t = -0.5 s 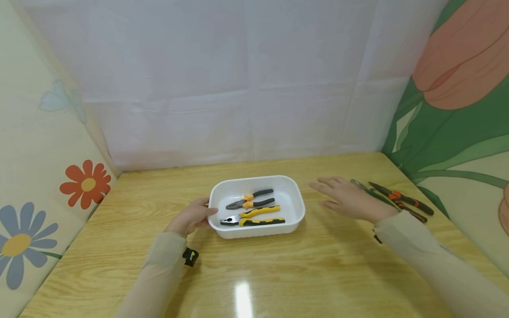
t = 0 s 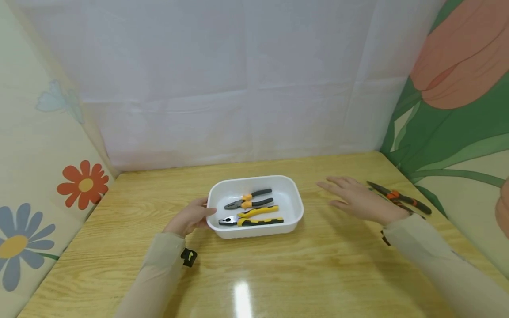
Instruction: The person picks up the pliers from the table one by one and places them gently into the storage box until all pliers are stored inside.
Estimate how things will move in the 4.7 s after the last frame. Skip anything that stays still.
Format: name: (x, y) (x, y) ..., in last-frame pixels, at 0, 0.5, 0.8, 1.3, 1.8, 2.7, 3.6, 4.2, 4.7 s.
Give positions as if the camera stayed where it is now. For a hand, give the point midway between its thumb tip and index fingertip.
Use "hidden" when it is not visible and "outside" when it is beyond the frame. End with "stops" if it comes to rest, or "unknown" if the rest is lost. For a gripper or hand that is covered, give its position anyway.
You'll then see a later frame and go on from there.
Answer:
right hand: (329, 195) (336, 195) (344, 193) (353, 195) (358, 194) (367, 200) (366, 203) stops

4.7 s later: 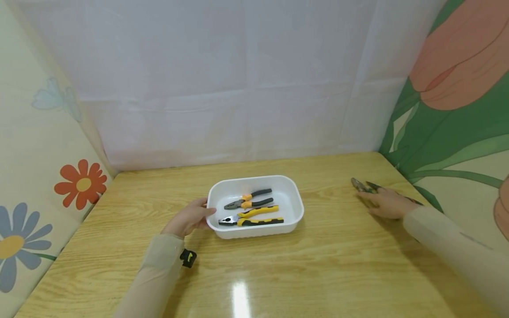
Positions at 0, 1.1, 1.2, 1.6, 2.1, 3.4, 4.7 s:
green and yellow combination pliers: (371, 192) (372, 194) (371, 193) (369, 194) (364, 189) (355, 183) (324, 183)
right hand: (369, 204) (366, 195) (365, 196) (367, 197) (365, 195) (356, 194) (327, 196)

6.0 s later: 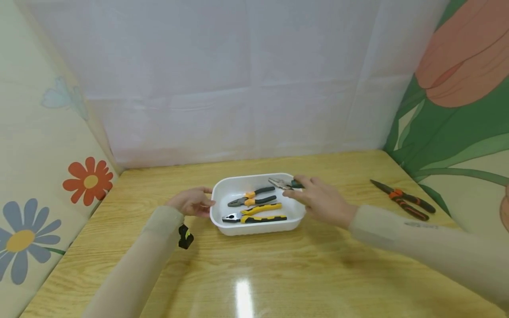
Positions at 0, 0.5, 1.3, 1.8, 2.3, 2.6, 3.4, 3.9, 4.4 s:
green and yellow combination pliers: (294, 185) (280, 190) (267, 199) (260, 202) (253, 203) (253, 203) (258, 208) stops
right hand: (300, 199) (289, 204) (276, 206) (267, 212) (256, 217) (256, 216) (270, 209) (285, 206) (297, 202)

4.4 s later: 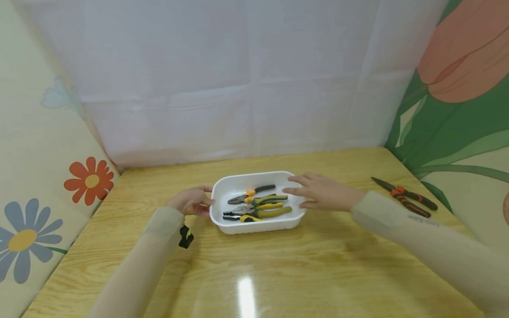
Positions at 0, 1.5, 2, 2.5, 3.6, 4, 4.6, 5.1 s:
right hand: (296, 200) (330, 193) (339, 193) (347, 195) (368, 193) (374, 193) (381, 192) (394, 195)

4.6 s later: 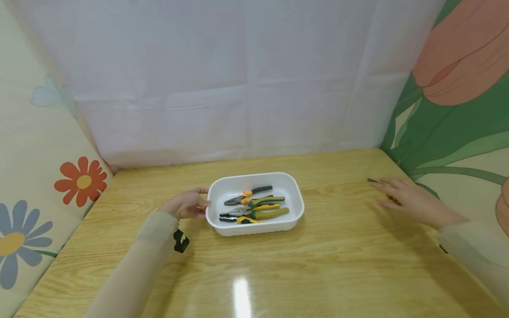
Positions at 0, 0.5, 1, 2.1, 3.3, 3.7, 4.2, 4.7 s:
black and orange needle-nose pliers: (393, 194) (393, 194) (393, 194) (396, 196) (393, 191) (386, 190) (379, 192) (372, 191)
right hand: (377, 193) (390, 197) (394, 199) (395, 195) (394, 192) (386, 190) (379, 191) (373, 192)

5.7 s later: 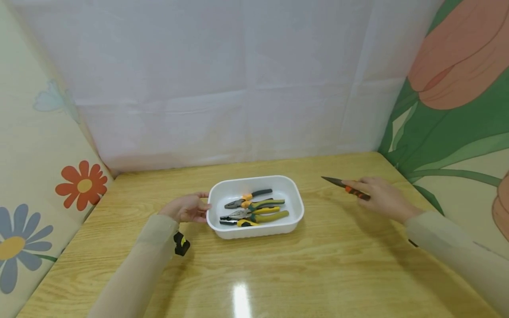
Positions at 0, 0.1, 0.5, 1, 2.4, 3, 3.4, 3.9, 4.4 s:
black and orange needle-nose pliers: (355, 191) (354, 191) (345, 191) (335, 192) (301, 190) (285, 193) (273, 197) (265, 204) (263, 210)
right hand: (357, 192) (356, 192) (347, 193) (336, 193) (304, 198) (287, 203) (276, 207) (267, 215) (262, 224)

